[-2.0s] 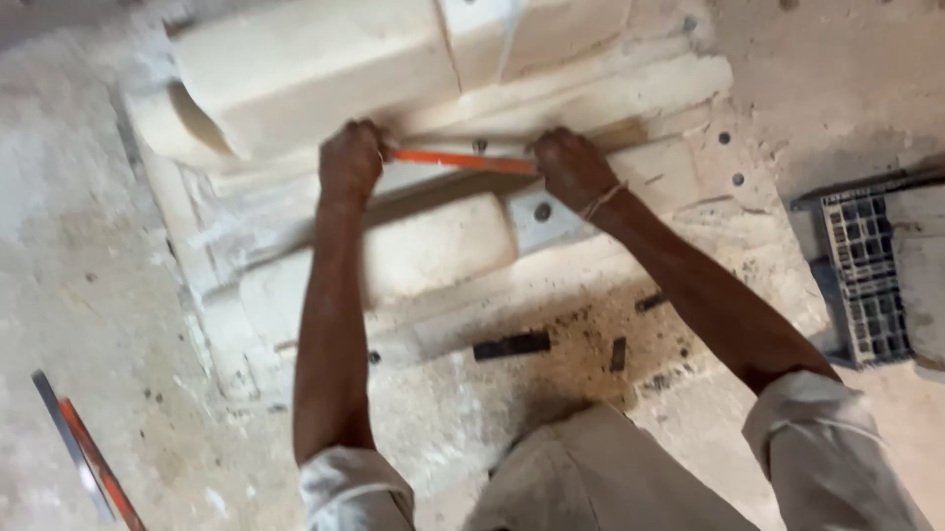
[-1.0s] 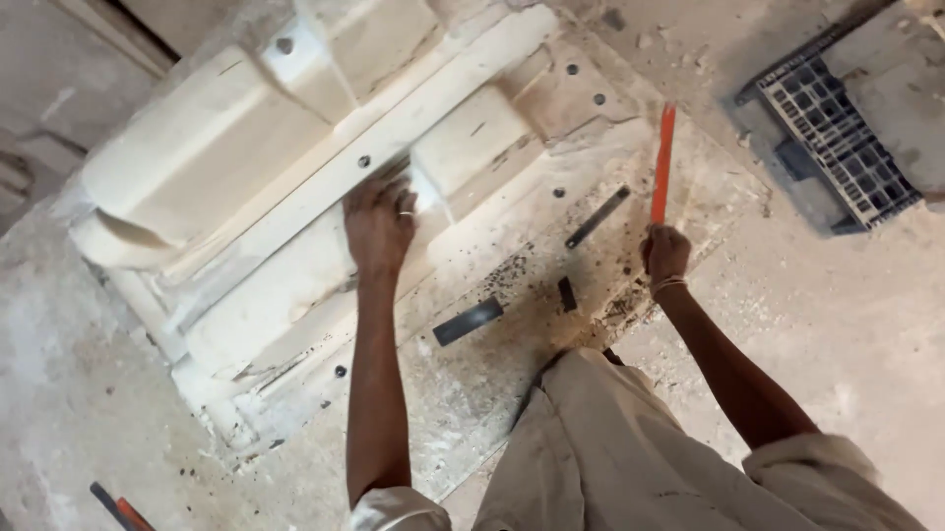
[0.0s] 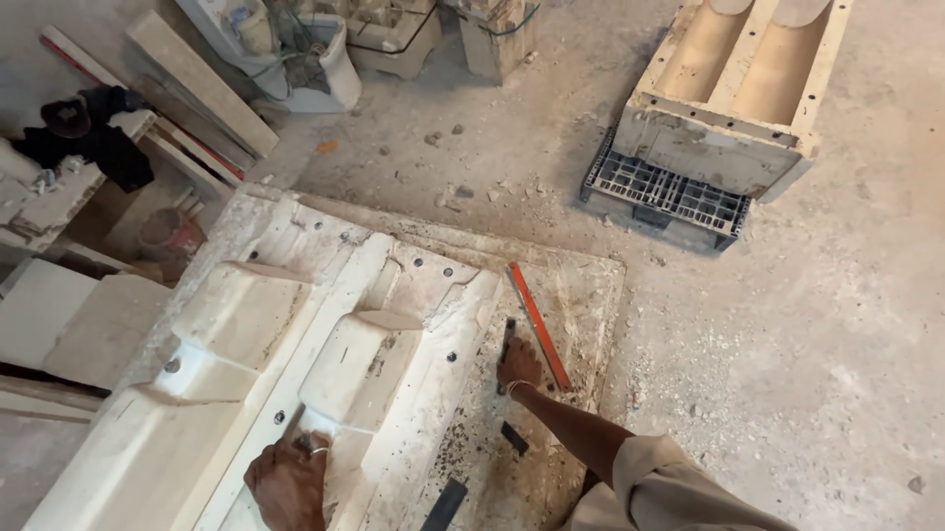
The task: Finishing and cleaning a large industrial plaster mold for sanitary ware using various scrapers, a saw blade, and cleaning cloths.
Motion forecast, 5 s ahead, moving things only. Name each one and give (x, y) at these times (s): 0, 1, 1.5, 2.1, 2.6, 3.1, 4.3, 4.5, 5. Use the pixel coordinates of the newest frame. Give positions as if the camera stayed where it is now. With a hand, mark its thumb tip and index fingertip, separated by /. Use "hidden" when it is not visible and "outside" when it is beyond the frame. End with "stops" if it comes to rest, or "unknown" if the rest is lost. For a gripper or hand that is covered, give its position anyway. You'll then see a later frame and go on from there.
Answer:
long dark metal scraper: (505, 351) (466, 408) (437, 452) (339, 477) (325, 477) (344, 417) (339, 405) (350, 415) (367, 437)
left hand: (315, 437)/(298, 452) (301, 444)/(288, 454) (306, 449)/(301, 444) (301, 444)/(292, 448) (298, 445)/(290, 448) (299, 439)/(292, 444) (291, 444)/(285, 441) (289, 447)/(281, 448) (256, 452)/(270, 444)
right hand: (500, 362)/(512, 344) (519, 371)/(517, 360) (455, 454)/(437, 438) (366, 496)/(338, 470) (350, 500)/(321, 471) (357, 446)/(341, 411) (368, 447)/(341, 415) (376, 456)/(351, 423) (383, 479)/(355, 449)

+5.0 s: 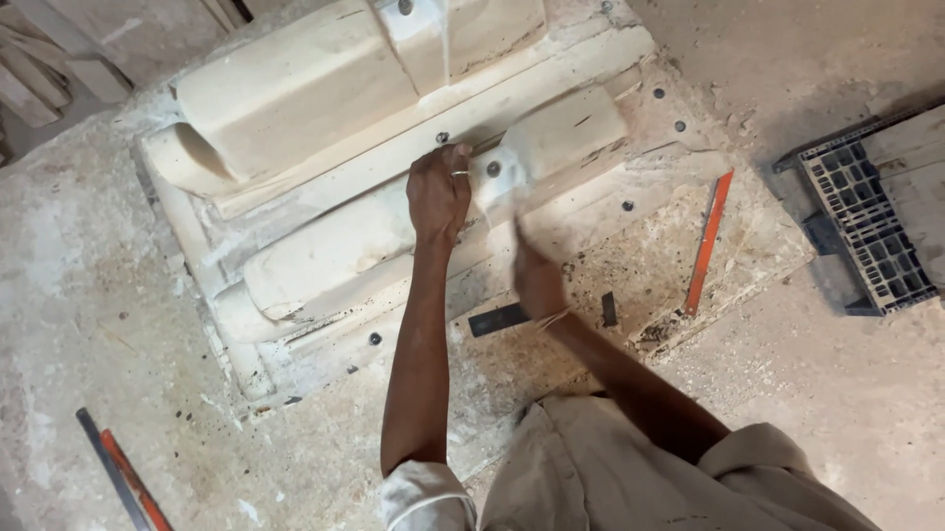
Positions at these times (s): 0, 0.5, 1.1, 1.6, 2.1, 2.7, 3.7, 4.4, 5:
long dark metal scraper: (517, 215) (486, 227) (485, 231) (527, 206) (479, 195) (492, 197) (490, 134) (481, 152) (496, 143)
left hand: (458, 148)/(461, 153) (461, 151)/(462, 161) (465, 155)/(459, 157) (459, 153)/(458, 161) (441, 148)/(443, 152) (437, 146)/(438, 152) (418, 145)/(428, 164) (416, 146)/(428, 159) (428, 147)/(427, 150)
right hand: (510, 259)/(514, 217) (513, 258)/(510, 227) (495, 270)/(496, 244) (516, 256)/(519, 225) (494, 236)/(493, 194) (509, 234)/(501, 195) (501, 151)/(502, 151) (500, 158)/(480, 146) (522, 168)/(486, 133)

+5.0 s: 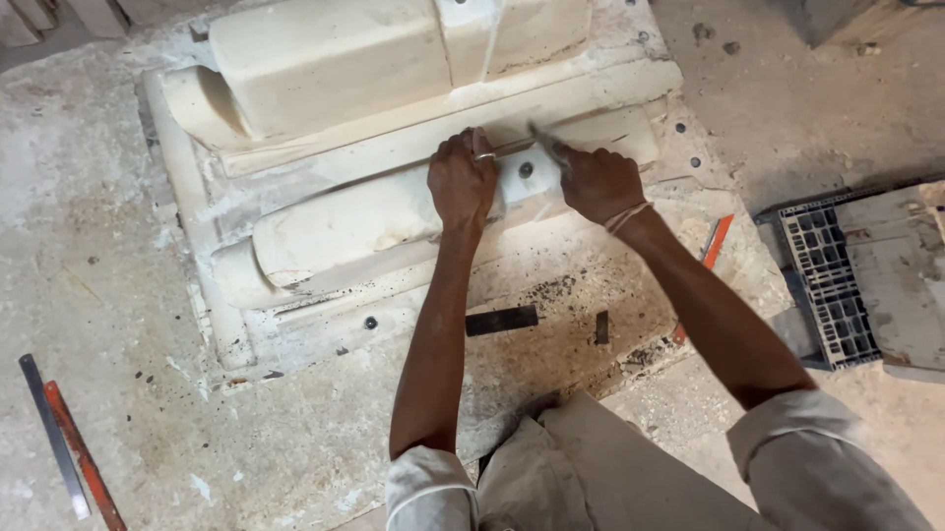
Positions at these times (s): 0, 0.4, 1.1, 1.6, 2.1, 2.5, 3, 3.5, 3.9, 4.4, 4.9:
long dark metal scraper: (543, 142) (549, 166) (551, 180) (545, 204) (548, 203) (533, 223) (558, 260) (509, 217) (491, 207) (515, 231) (516, 244)
left hand: (480, 132)/(475, 136) (509, 171)/(503, 153) (503, 173)/(516, 168) (502, 172)/(514, 162) (503, 175)/(508, 170) (494, 155)/(507, 146) (528, 248)/(537, 212) (499, 226)/(496, 207) (482, 187)/(481, 187) (504, 199)/(508, 193) (504, 220)/(507, 215)
right hand: (563, 171)/(535, 130) (562, 192)/(547, 154) (555, 220)/(558, 185) (553, 239)/(556, 209) (550, 251)/(554, 220) (537, 265)/(537, 236) (560, 284)/(573, 249) (520, 290)/(533, 256) (591, 167)/(605, 136) (590, 168)/(583, 158) (592, 170)/(586, 157)

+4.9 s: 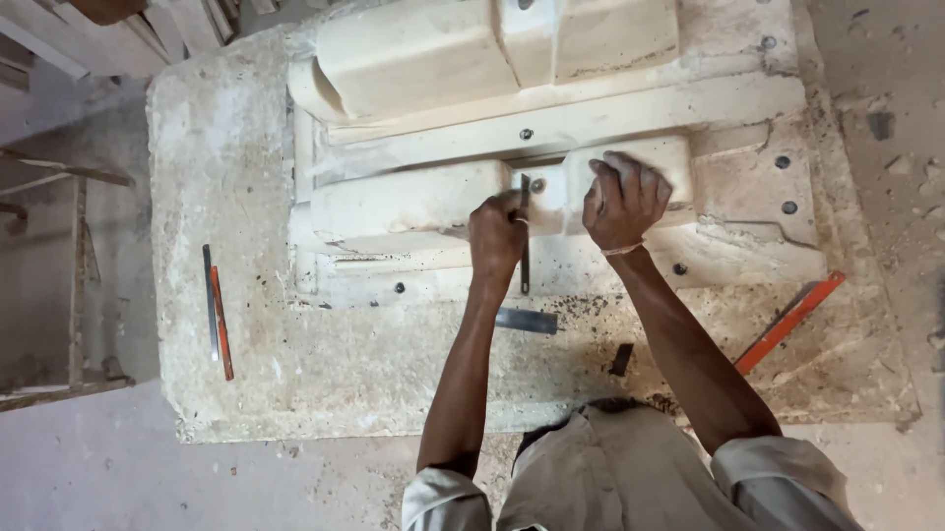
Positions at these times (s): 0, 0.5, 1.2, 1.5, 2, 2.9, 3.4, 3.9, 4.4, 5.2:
long dark metal scraper: (524, 235) (527, 235) (522, 334) (523, 318) (559, 323) (734, 365) hidden hidden hidden hidden
wide black rectangular scraper: (526, 320) (526, 320) (526, 320) (532, 313) (567, 321) (724, 361) (710, 352) stops
small black scraper: (622, 358) (622, 358) (622, 358) (622, 358) (638, 374) (747, 310) stops
left hand: (515, 208)/(523, 204) (519, 224)/(518, 211) (527, 321)/(534, 313) (538, 327)/(536, 310) (559, 332)/(547, 308) (710, 382)/(706, 342) (767, 382)/(748, 328) (717, 350)/(723, 320) (712, 340)/(711, 313) outside
right hand: (595, 174)/(596, 159) (603, 177)/(602, 165) (601, 198)/(604, 183) (626, 340)/(628, 316) (636, 388)/(634, 364) (761, 459)/(767, 456) outside/(787, 527) outside outside outside

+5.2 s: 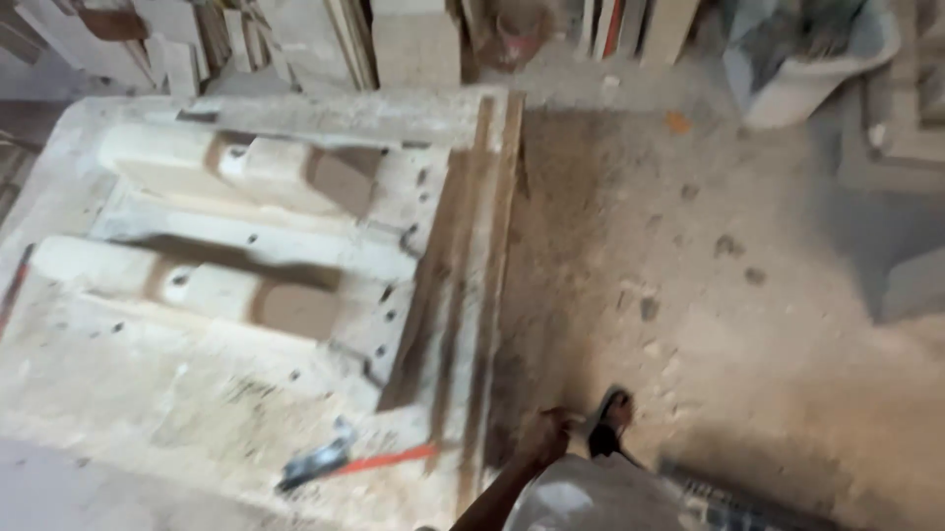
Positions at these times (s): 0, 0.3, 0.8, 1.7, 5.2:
left hand: (567, 432)/(573, 418) (575, 333)/(580, 323) (547, 244)/(547, 245) (530, 102)/(531, 101) outside
right hand: (710, 500)/(699, 489) (736, 360)/(726, 355) (684, 247)/(683, 252) (621, 45)/(627, 52) (107, 56)/(116, 60)

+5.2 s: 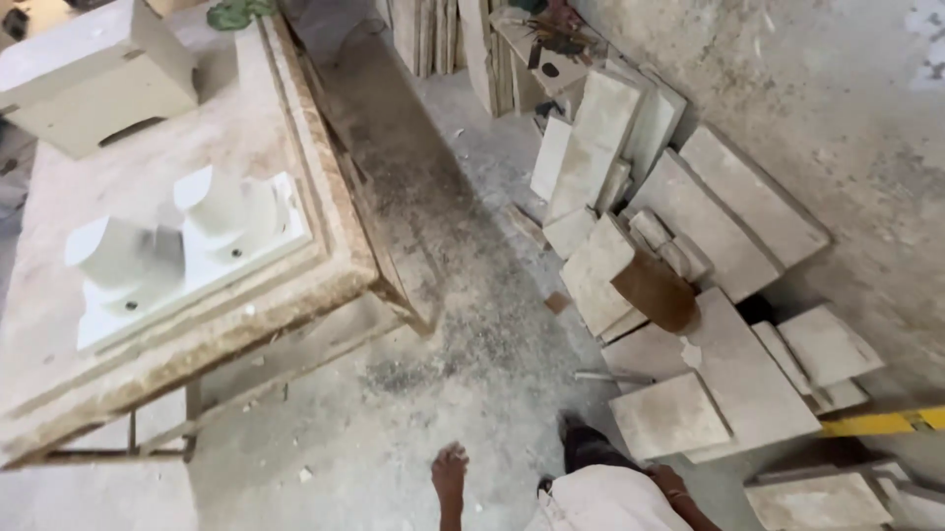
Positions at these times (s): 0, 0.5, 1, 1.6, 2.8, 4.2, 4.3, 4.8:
dark green scouring pad: hidden outside outside outside (524, 4) outside outside hidden
pale sandpaper sheet: hidden hidden outside outside outside outside outside (321, 31)
left hand: (459, 461)/(458, 448) (439, 338)/(439, 329) (401, 218)/(402, 216) (393, 115)/(393, 124) (414, 59)/(418, 64) outside outside (352, 88)/(355, 95)
right hand: (639, 473)/(642, 478) (567, 322)/(567, 317) (524, 217)/(527, 221) (506, 120)/(506, 127) (536, 29)/(545, 32) outside outside (304, 3)/(294, 14)

